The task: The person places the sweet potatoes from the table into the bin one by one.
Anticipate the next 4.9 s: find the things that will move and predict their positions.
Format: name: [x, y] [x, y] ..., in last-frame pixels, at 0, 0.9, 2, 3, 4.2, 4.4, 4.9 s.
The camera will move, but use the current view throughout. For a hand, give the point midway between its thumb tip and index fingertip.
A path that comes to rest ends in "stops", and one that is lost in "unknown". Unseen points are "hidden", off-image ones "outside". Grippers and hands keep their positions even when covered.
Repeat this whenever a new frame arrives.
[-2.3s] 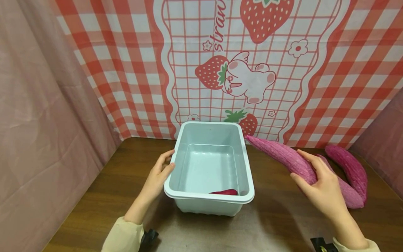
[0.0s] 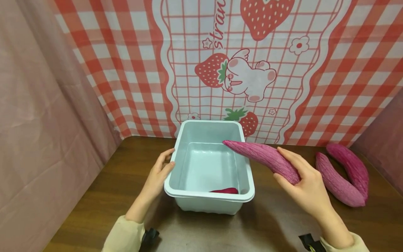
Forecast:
long curved purple sweet potato: [267, 156] [253, 151] [233, 146] [222, 149] [213, 153] [210, 154] [211, 157]
right hand: [279, 162] [265, 154] [246, 148] [232, 152] [218, 159] [215, 160] [215, 163]

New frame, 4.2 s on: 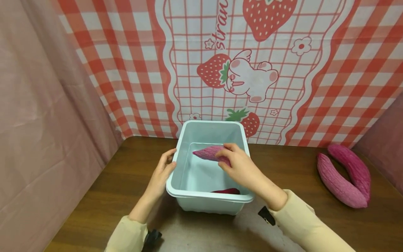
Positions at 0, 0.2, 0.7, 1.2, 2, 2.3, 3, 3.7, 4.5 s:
long curved purple sweet potato: [215, 153] [212, 154] [212, 158] [212, 163] [213, 163] [212, 163] [213, 164] stops
dark red sweet potato: [228, 192] [228, 192] [228, 192] [228, 192] [228, 192] [228, 192] [228, 192] [215, 187] [212, 186]
right hand: [220, 159] [217, 161] [216, 163] [217, 168] [217, 172] [218, 173] [220, 177] stops

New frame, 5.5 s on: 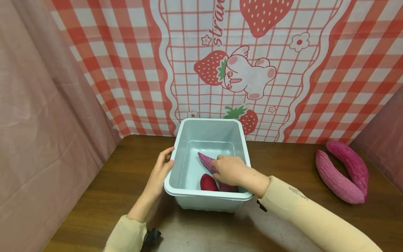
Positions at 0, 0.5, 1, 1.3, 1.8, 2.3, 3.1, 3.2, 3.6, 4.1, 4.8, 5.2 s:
long curved purple sweet potato: [212, 166] [220, 171] stops
right hand: [217, 172] [215, 165] [218, 159] [221, 156] [228, 154] [238, 153] [262, 153] [266, 152] [278, 151] [298, 149] [310, 150] [315, 152]

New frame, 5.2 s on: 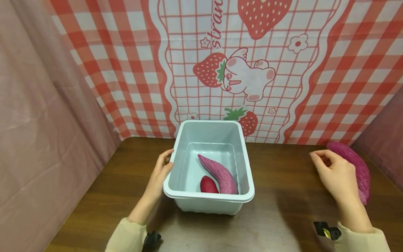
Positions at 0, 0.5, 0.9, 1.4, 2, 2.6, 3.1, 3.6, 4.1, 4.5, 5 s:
plump pink-purple sweet potato: [339, 183] [339, 183] [339, 183] [339, 183] [339, 183] [339, 183] [334, 176] stops
right hand: [315, 153] [323, 157] [328, 158] [331, 162] [335, 168] [337, 172] [337, 175] stops

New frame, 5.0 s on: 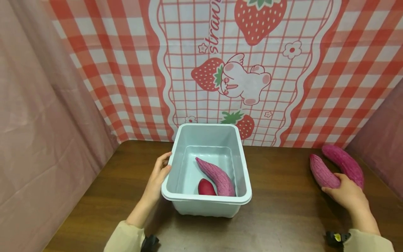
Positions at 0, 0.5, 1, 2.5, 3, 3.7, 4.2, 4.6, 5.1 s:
plump pink-purple sweet potato: [327, 178] [326, 175] [323, 172] [319, 171] [315, 169] [311, 168] [308, 166] [308, 165] [306, 163]
right hand: [331, 178] [329, 176] [326, 173] [322, 168] [322, 165] [314, 163] [311, 162] stops

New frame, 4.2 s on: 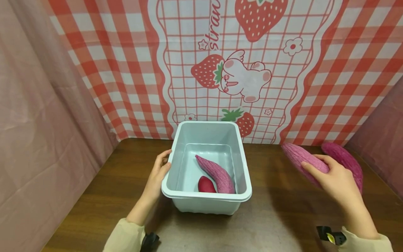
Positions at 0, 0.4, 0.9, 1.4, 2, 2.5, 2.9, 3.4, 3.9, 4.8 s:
plump pink-purple sweet potato: [308, 164] [308, 162] [306, 161] [305, 160] [304, 159] [298, 159] [289, 159] [283, 155] [272, 153] [243, 150]
right hand: [311, 160] [311, 159] [310, 158] [310, 158] [309, 158] [304, 159] [297, 156] [290, 153] [280, 151] [248, 147]

